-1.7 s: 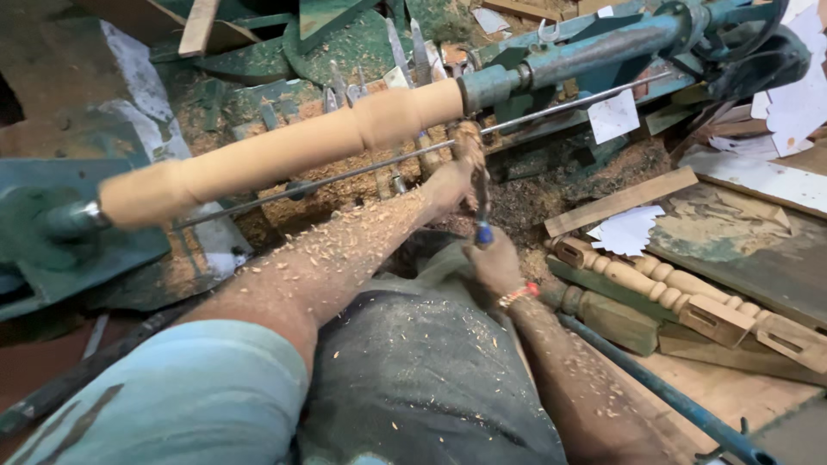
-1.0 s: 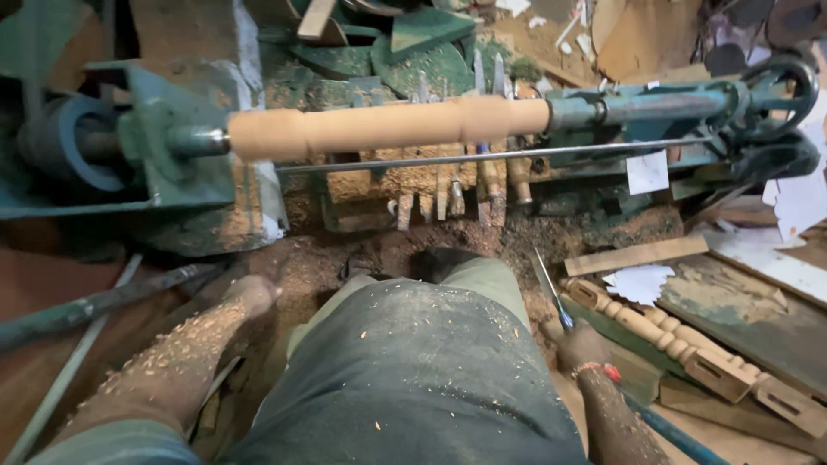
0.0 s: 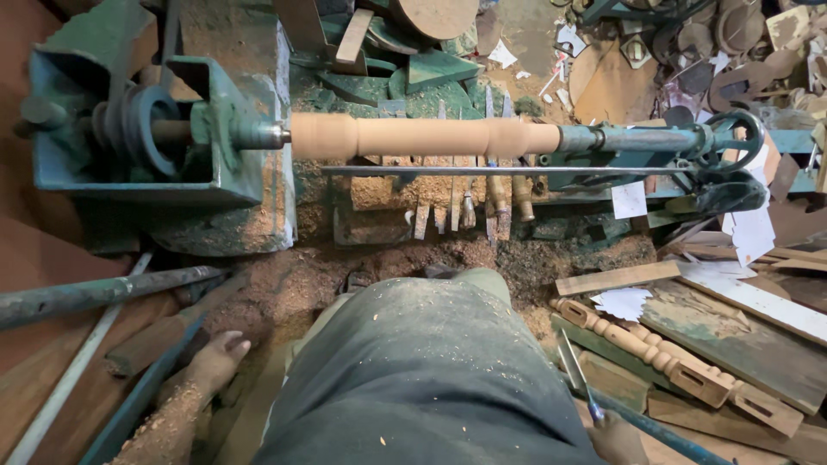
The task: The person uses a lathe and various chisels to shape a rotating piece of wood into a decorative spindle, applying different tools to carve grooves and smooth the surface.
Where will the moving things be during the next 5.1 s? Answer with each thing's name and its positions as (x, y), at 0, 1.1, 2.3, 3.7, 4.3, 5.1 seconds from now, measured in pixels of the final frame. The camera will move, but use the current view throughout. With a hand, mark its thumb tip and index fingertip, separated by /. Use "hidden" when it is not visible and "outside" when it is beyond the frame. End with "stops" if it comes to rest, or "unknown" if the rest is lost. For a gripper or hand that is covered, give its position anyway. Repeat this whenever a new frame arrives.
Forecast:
chisel with blue-collared wooden handle: (589, 398) hidden (588, 423) (558, 396) (555, 395) (550, 382)
left hand: (252, 337)/(242, 327) (246, 371)/(241, 365) (332, 390)/(329, 388) (328, 382)/(322, 396) outside (331, 413)/(324, 423)
right hand: (578, 416)/(594, 410) (579, 397)/(584, 385) (570, 413)/(576, 389) (554, 400)/(558, 393) (556, 426)/(558, 421) (548, 398)/(554, 395)

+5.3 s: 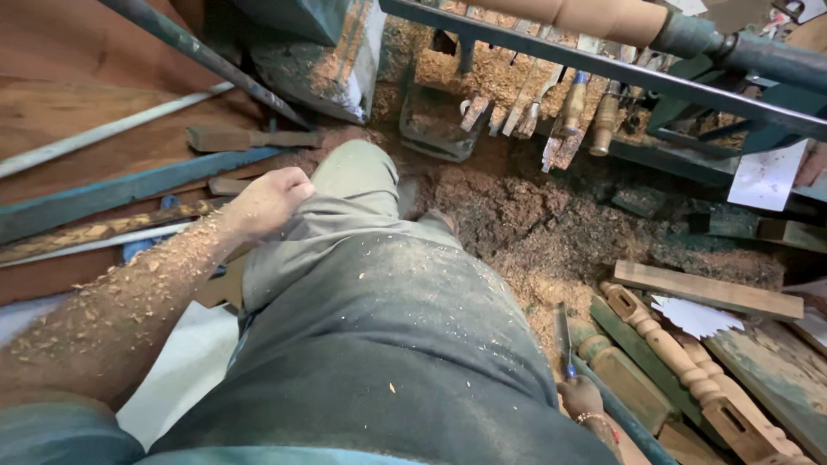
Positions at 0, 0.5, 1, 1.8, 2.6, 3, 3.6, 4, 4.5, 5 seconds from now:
chisel with blue-collared wooden handle: (567, 360) (566, 356) (578, 359) (577, 356) (577, 287) (549, 189) (537, 142) (537, 139) (544, 138) (543, 136)
left hand: (312, 189)/(307, 197) (281, 164)/(276, 161) (261, 101)/(263, 107) (270, 163)/(265, 152) (458, 55)/(453, 59) (562, 112)/(550, 140) (544, 72)/(550, 81) (544, 68)/(546, 73) (555, 73)/(553, 74) (548, 74)/(556, 85)
right hand: (552, 379)/(561, 383) (552, 376)/(557, 376) (568, 365)/(577, 368) (571, 357)/(578, 360) (568, 314)/(575, 312) (525, 212)/(534, 212) (507, 165)/(519, 169) (507, 164)/(520, 167) (514, 166)/(528, 166) (519, 167)/(531, 163)

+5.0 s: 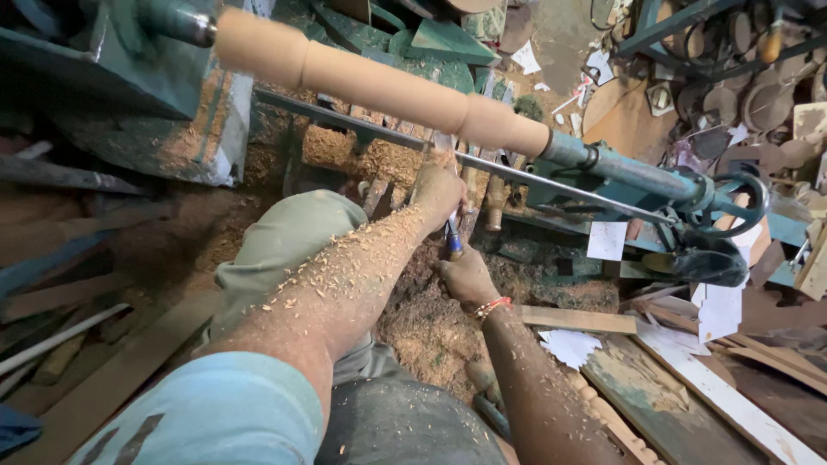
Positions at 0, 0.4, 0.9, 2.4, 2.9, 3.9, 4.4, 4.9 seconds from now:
chisel with blue-collared wooden handle: (451, 229) (454, 231) (454, 230) (443, 234) (433, 230) (448, 233) (432, 230) (411, 226)
left hand: (451, 163)/(458, 173) (461, 166)/(459, 171) (465, 187)/(455, 168) (454, 169)/(452, 178) (438, 159)/(442, 178) (454, 155)/(456, 188) (436, 148)/(446, 178) (414, 142)/(420, 171)
right hand: (431, 264)/(443, 259) (430, 264)/(442, 261) (431, 264)/(440, 259) (418, 265)/(428, 261) (411, 261)/(423, 258) (425, 265)/(435, 262) (412, 262)/(422, 258) (394, 258)/(402, 254)

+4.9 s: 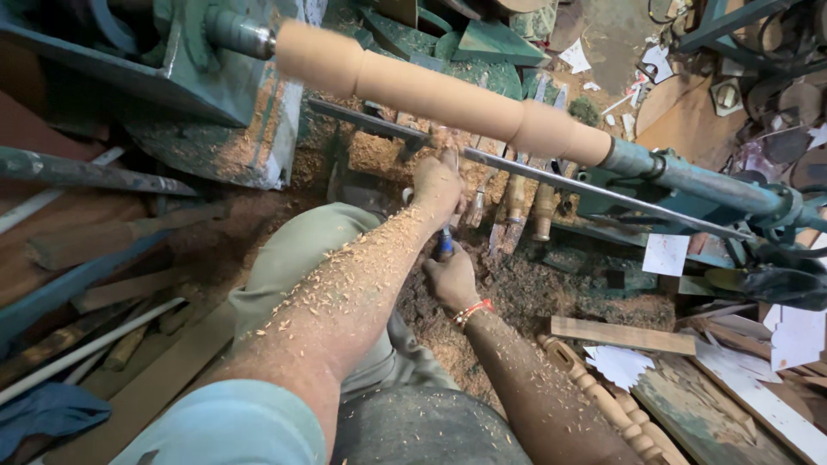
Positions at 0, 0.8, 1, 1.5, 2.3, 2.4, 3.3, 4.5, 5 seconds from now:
chisel with blue-collared wooden handle: (446, 230) (454, 231) (464, 233) (475, 234) (457, 232) (452, 231) (415, 221) (438, 226) (428, 223)
left hand: (451, 146)/(456, 175) (464, 139)/(468, 182) (475, 143)/(481, 184) (490, 145)/(491, 185) (469, 141)/(473, 189) (463, 136)/(467, 184) (417, 124)/(426, 161) (452, 131)/(455, 178) (437, 126)/(444, 176)
right hand: (427, 262)/(436, 258) (433, 260)/(440, 257) (439, 259)/(448, 257) (450, 264)/(459, 261) (432, 258)/(443, 255) (426, 257)/(438, 254) (398, 253)/(404, 250) (413, 250)/(420, 246) (399, 247)/(407, 241)

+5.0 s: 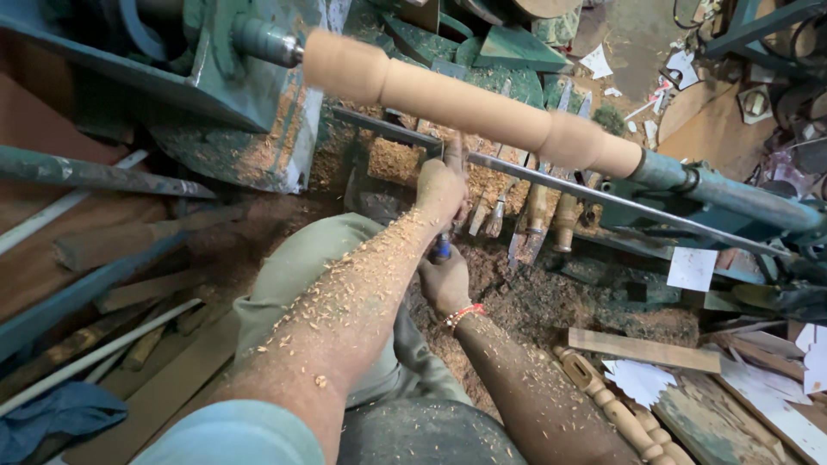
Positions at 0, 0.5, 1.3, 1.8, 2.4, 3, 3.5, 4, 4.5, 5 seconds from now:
chisel with blue-collared wooden handle: (445, 234) (423, 229) (424, 241) (421, 228) (398, 221) (393, 220) (403, 230) (422, 226) (429, 231) (439, 230)
left hand: (457, 136)/(462, 187) (429, 127)/(436, 173) (434, 142)/(439, 189) (424, 130)/(433, 172) (396, 117)/(408, 164) (388, 117)/(403, 164) (403, 123)/(415, 172) (429, 124)/(437, 170) (428, 126)/(442, 176) (426, 122)/(444, 170)
right hand: (415, 256)/(422, 250) (396, 251)/(404, 253) (398, 263)/(408, 260) (391, 253)/(403, 250) (371, 244)/(386, 243) (370, 246)/(383, 241) (379, 251)/(392, 245) (399, 250)/(407, 252) (407, 264)/(414, 259) (412, 271)/(426, 267)

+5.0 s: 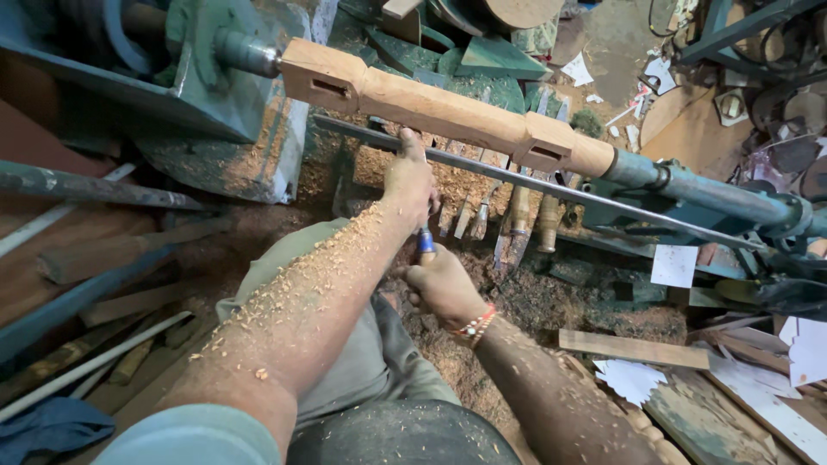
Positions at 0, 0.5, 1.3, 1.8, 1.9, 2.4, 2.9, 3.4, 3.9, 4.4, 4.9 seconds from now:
chisel with blue-collared wooden handle: (424, 229) (473, 293) (468, 247) (461, 242) (456, 242) (428, 233) (426, 235) (432, 241) (416, 232) (408, 228) (433, 233)
left hand: (407, 125)/(427, 170) (475, 194)/(476, 222) (480, 158)/(487, 190) (468, 150)/(480, 183) (464, 147)/(474, 188) (430, 130)/(447, 173) (424, 134)/(440, 176) (443, 138)/(452, 183) (418, 131)/(429, 173) (402, 126)/(415, 169) (439, 136)/(447, 178)
right hand: (399, 269)/(412, 265) (456, 333)/(464, 333) (438, 268)/(445, 275) (431, 261)/(440, 265) (428, 262)/(436, 265) (402, 259)/(411, 266) (396, 261)/(410, 267) (402, 261)/(413, 267) (389, 257)/(402, 262) (384, 252)/(398, 253) (404, 256)/(418, 263)

